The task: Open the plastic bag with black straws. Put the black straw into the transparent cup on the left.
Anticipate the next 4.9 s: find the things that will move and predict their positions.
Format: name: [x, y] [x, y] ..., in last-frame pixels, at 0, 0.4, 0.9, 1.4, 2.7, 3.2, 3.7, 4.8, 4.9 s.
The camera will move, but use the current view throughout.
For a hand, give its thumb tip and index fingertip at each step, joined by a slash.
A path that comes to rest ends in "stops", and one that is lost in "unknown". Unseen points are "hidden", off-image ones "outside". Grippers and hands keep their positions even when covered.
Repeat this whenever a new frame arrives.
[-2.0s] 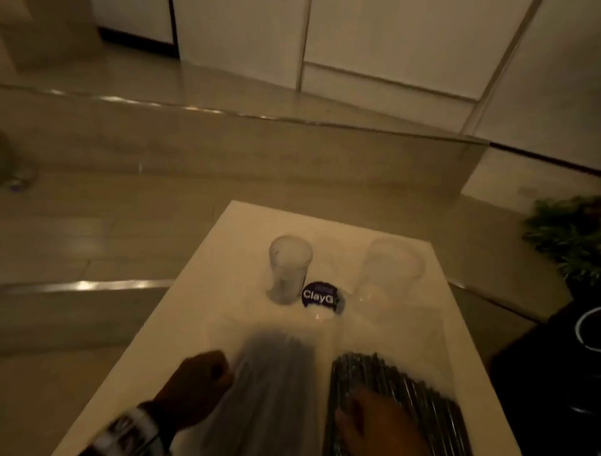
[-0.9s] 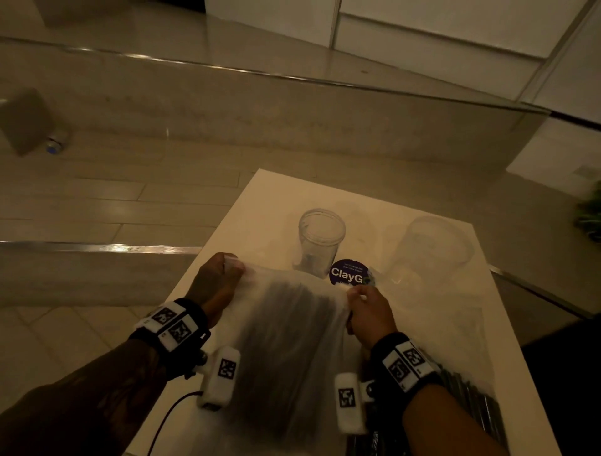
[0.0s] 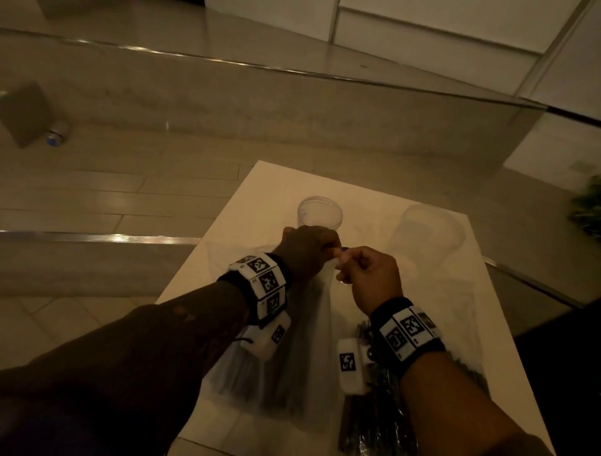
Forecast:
translucent plastic bag of black straws: [280, 343] [294, 320] [299, 317] [290, 344] [274, 359] [273, 363] [271, 367] [286, 356] [284, 357]
small bunch of black straws: hidden hidden hidden hidden hidden hidden [295, 262] [309, 242] [315, 233]
left hand: [339, 248]/[337, 250] [271, 227]/[271, 234] [312, 257]/[309, 246] [315, 302]/[307, 266] [268, 304]/[258, 309] unknown
right hand: [344, 256]/[339, 260] [384, 252]/[377, 256] [372, 249]/[366, 250] [312, 273]/[313, 273] [275, 282]/[288, 292] unknown

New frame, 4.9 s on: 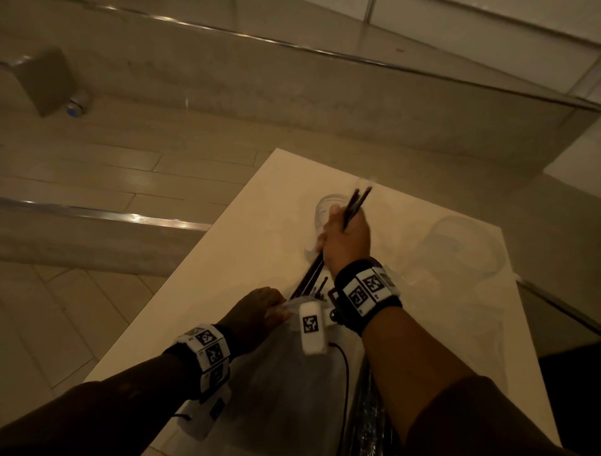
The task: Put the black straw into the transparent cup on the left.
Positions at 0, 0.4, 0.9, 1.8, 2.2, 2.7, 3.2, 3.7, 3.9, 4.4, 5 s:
translucent plastic bag of black straws: [282, 386] [291, 379] [291, 379] [291, 379] [288, 369] [292, 367] [298, 344] [303, 326] [300, 324] [285, 367] [282, 369]
narrow transparent cup: [327, 218] [327, 218] [327, 218] [338, 228] stops
small bunch of black straws: [330, 244] [354, 213] [323, 257] [357, 191] [342, 227] stops
left hand: [290, 307]/[284, 311] [308, 283]/[303, 242] [333, 272]/[317, 289] [326, 250]/[329, 215] [296, 327]/[308, 278] [307, 313]/[295, 306] [268, 271]/[270, 270] [278, 235]/[289, 253] [259, 248]/[263, 243] [296, 334]/[281, 279] [292, 323]/[272, 298]
right hand: [335, 201]/[331, 210] [366, 169]/[358, 183] [346, 207]/[328, 215] [373, 153]/[369, 171] [328, 268]/[346, 252] [333, 301]/[338, 310] [331, 270]/[332, 285] [345, 264]/[345, 258] [336, 287]/[328, 287] [303, 314]/[314, 304] [300, 299]/[320, 308]

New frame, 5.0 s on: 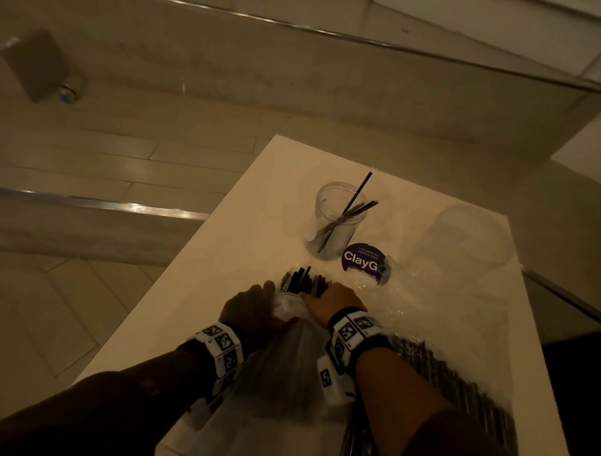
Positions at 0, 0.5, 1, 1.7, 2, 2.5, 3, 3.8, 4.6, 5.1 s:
translucent plastic bag of black straws: [282, 362] [278, 381] [279, 385] [296, 418] [296, 418] [296, 418] [296, 418] [296, 418] [296, 418] [287, 363]
narrow transparent cup: [336, 221] [336, 221] [336, 221] [336, 221] [336, 221] [336, 221] [336, 221] [346, 220] [351, 228] [349, 232]
bunch of black straws: hidden [319, 276] [326, 252] [354, 298] [349, 313] [366, 329] [403, 236] [393, 184] [362, 210] [361, 214]
left hand: [292, 315]/[272, 289] [305, 345]/[306, 305] [307, 340]/[310, 302] [364, 332]/[370, 285] [375, 315]/[367, 308] [400, 293]/[392, 305] [338, 223]/[340, 218] [339, 233]/[333, 224] [358, 232]/[343, 233] [301, 284]/[281, 256]
right hand: [301, 290]/[321, 299] [302, 283]/[309, 290] [313, 201]/[323, 196] [362, 236]/[361, 240] [390, 222]/[405, 210] [383, 233]/[367, 247] [426, 180]/[429, 189] [418, 137]/[416, 146] [364, 177]/[378, 162] [321, 288]/[334, 291]

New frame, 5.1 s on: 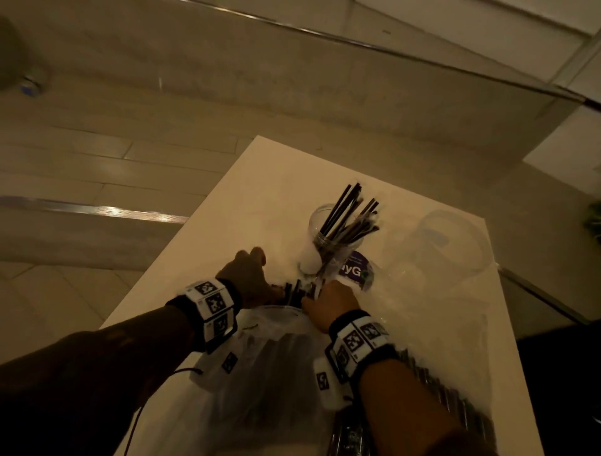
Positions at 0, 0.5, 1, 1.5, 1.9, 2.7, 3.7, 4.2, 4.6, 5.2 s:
translucent plastic bag of black straws: [268, 381] [262, 382] [270, 386] [276, 395] [276, 395] [276, 395] [276, 395] [266, 392] [255, 398] [275, 393]
bunch of black straws: hidden [302, 284] [353, 243] [351, 261] [340, 274] [429, 214] [334, 213] [345, 216] stops
bunch of black straws: hidden hidden hidden hidden hidden hidden hidden hidden [304, 285] [326, 256]
left hand: [283, 294]/[262, 265] [277, 301]/[263, 277] [281, 306]/[269, 285] [360, 279]/[351, 292] [360, 283]/[349, 288] [317, 261]/[323, 214] [335, 237]/[327, 238] [279, 296]/[254, 263] [279, 295]/[267, 281] [284, 295]/[272, 279]
right hand: [303, 297]/[317, 300] [288, 291]/[287, 292] [344, 187]/[347, 192] [379, 203]/[383, 207] [402, 207]/[393, 188] [460, 156]/[451, 176] [334, 193]/[343, 173] [291, 292]/[302, 300] [283, 287]/[291, 293] [318, 206]/[320, 209]

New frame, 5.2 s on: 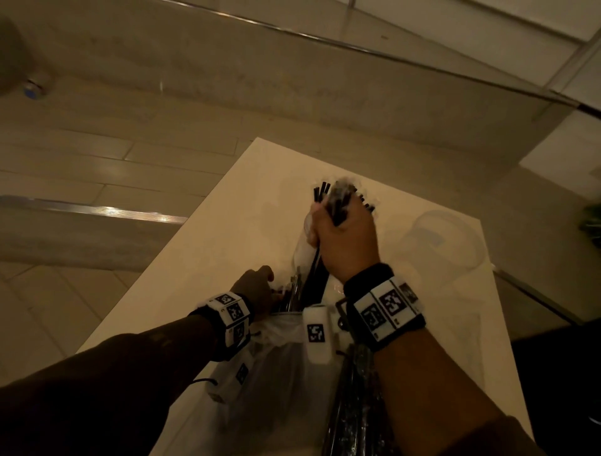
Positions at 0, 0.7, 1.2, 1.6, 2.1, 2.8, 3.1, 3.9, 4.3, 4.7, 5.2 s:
translucent plastic bag of black straws: [272, 386] [293, 394] [293, 394] [293, 394] [293, 394] [293, 394] [293, 394] [272, 382] [270, 379] [268, 382] [267, 386]
narrow transparent cup: [310, 244] [310, 244] [310, 244] [310, 244] [310, 244] [329, 251] [331, 250] [324, 250] stops
bunch of black straws: [323, 254] [345, 256] [337, 252] [326, 220] [385, 248] [349, 215] [349, 212] [341, 216] stops
bunch of black straws: hidden hidden hidden hidden hidden hidden hidden [296, 296] [299, 278] [296, 282] [294, 277]
left hand: [282, 292]/[270, 277] [354, 273]/[342, 280] [374, 235]/[365, 250] [357, 206]/[358, 233] [369, 288]/[361, 252] [324, 235]/[322, 240] [324, 233]/[324, 238] [277, 301]/[262, 284] [272, 297]/[262, 284] stops
right hand: [315, 203]/[317, 207] [399, 182]/[406, 181] [419, 195]/[403, 178] [373, 258]/[337, 260] [390, 202]/[390, 217] [333, 205]/[344, 204] [340, 203]/[361, 196] [284, 306]/[300, 306] [287, 285]/[288, 280] [271, 300]/[287, 291] [280, 279]/[287, 283]

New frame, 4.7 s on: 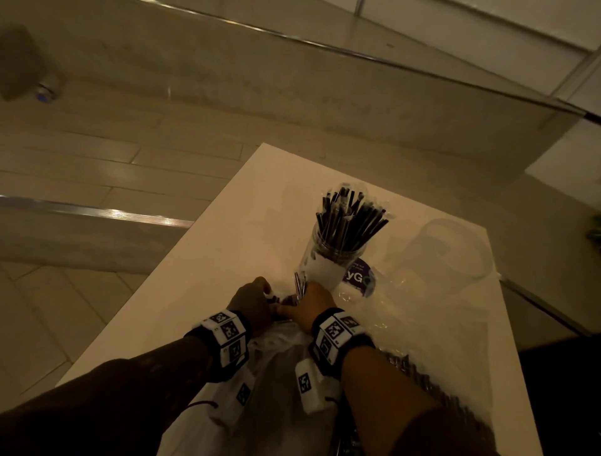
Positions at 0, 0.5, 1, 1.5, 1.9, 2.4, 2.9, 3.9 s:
translucent plastic bag of black straws: [272, 390] [271, 394] [274, 393] [290, 402] stops
bunch of black straws: [300, 289] [299, 284] [375, 232] [352, 281] [342, 305] [359, 284] [416, 193] [342, 217]
left hand: [280, 305]/[267, 292] [277, 303]/[266, 293] [277, 288]/[263, 279] [364, 302]/[345, 312] [384, 297]/[364, 311] [381, 298]/[394, 282] [342, 252]/[334, 252] [340, 253]/[332, 249]
right hand: [276, 307]/[292, 298] [285, 286]/[292, 290] [380, 167]/[388, 178] [447, 187]/[447, 188] [404, 211]/[367, 224] [359, 245]/[354, 256] [436, 149]/[435, 153] [347, 209]/[357, 185]

